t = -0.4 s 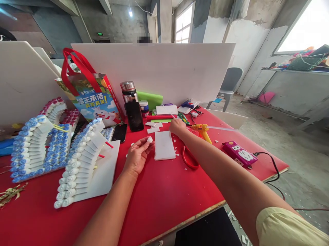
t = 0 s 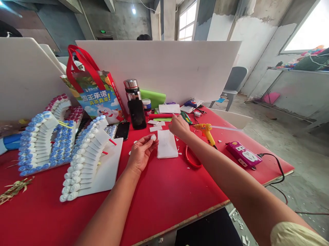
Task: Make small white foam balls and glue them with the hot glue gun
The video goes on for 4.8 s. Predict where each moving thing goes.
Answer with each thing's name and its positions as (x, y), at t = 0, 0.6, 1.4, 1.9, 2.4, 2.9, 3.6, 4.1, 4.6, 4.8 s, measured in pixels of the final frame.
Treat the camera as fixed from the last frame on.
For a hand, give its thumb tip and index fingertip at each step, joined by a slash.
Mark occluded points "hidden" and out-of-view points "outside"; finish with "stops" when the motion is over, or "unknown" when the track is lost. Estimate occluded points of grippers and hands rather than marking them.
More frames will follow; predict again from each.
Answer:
small white ball: (153, 138) (157, 138) (158, 141) (160, 142) (161, 143) (161, 142) stops
left hand: (154, 140)/(153, 135) (158, 141)/(156, 134) (159, 141)/(159, 137) (160, 143)/(160, 139) (162, 143)/(161, 142) (164, 142)/(160, 142) (166, 144)/(163, 138) stops
right hand: (172, 124)/(172, 122) (166, 140)/(158, 135) (166, 143)/(156, 140) (168, 144)/(157, 142) (166, 146)/(159, 144) (167, 143)/(160, 142) (164, 137)/(165, 143) (163, 139)/(165, 145) stops

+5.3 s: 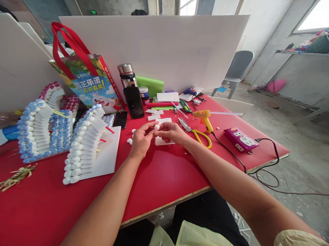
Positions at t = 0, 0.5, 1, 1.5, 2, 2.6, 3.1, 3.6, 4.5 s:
small white ball: (157, 127) (150, 124) (150, 125) (150, 124) (128, 132) hidden hidden hidden hidden
left hand: (159, 128)/(159, 123) (151, 123)/(151, 124) (150, 123)/(152, 126) (148, 123)/(150, 125) (128, 133)/(131, 130) (133, 128)/(136, 127) (161, 138)/(157, 139) (163, 140)/(158, 140) (153, 129)/(154, 131)
right hand: (155, 133)/(160, 132) (170, 112)/(173, 128) (173, 109)/(179, 129) (172, 110)/(178, 128) (169, 114)/(176, 126) (164, 134)/(166, 132) (164, 133)/(163, 130) (180, 118)/(175, 113) (162, 142)/(162, 142)

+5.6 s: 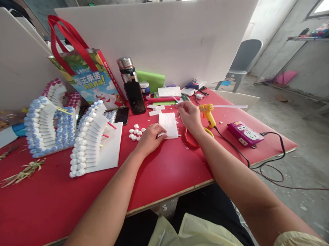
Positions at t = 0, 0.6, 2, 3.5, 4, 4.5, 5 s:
white tissue sheet: (169, 125) (160, 127) (170, 130) (171, 132) stops
left hand: (166, 135)/(166, 135) (145, 115)/(143, 118) (158, 123)/(159, 121) (152, 124)/(155, 122) (156, 120)/(160, 128) (161, 125)/(160, 128) (160, 125)/(159, 124)
right hand: (182, 111)/(176, 109) (164, 120)/(162, 112) (171, 104)/(165, 122) (168, 119)/(166, 120) (168, 122)/(165, 124) (167, 118)/(166, 120) (164, 126)/(164, 124)

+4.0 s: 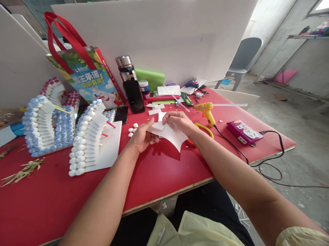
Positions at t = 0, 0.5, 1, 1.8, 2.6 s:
white tissue sheet: (171, 134) (171, 132) (171, 132) (167, 126) (167, 129)
left hand: (155, 118)/(159, 127) (160, 124)/(159, 127) (159, 123)/(158, 123) (153, 124)/(157, 120) (156, 124)/(157, 125)
right hand: (167, 121)/(164, 123) (166, 116)/(165, 119) (163, 124)/(164, 122) (166, 119)/(162, 116) (172, 121)/(166, 123)

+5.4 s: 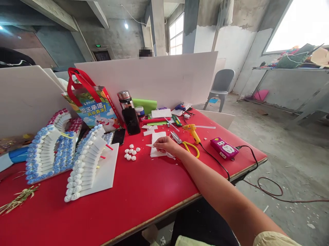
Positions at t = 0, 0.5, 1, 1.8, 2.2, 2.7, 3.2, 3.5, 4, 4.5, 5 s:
white tissue sheet: (160, 150) (161, 151) (160, 151) (150, 152) (154, 155) (159, 155) (162, 157) (157, 155) (155, 156) (159, 158) (162, 162)
right hand: (153, 145)/(156, 148) (152, 146)/(156, 148) (150, 147)/(154, 151) (148, 147)/(150, 150) (146, 152)/(148, 152) (148, 151)/(153, 152) (149, 149)/(154, 148) (148, 149)/(149, 151) (148, 151)/(149, 152) (146, 148)/(148, 149) (148, 151)/(149, 152)

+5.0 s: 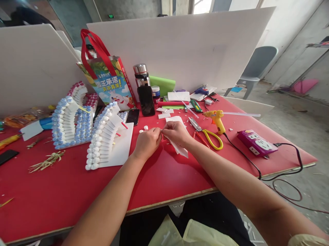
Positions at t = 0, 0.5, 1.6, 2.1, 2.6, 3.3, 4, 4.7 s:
left hand: (160, 133)/(158, 138) (160, 133)/(161, 125) (158, 132)/(158, 137) (155, 138)/(157, 139) (157, 137)/(157, 138) (158, 132)/(157, 136) stops

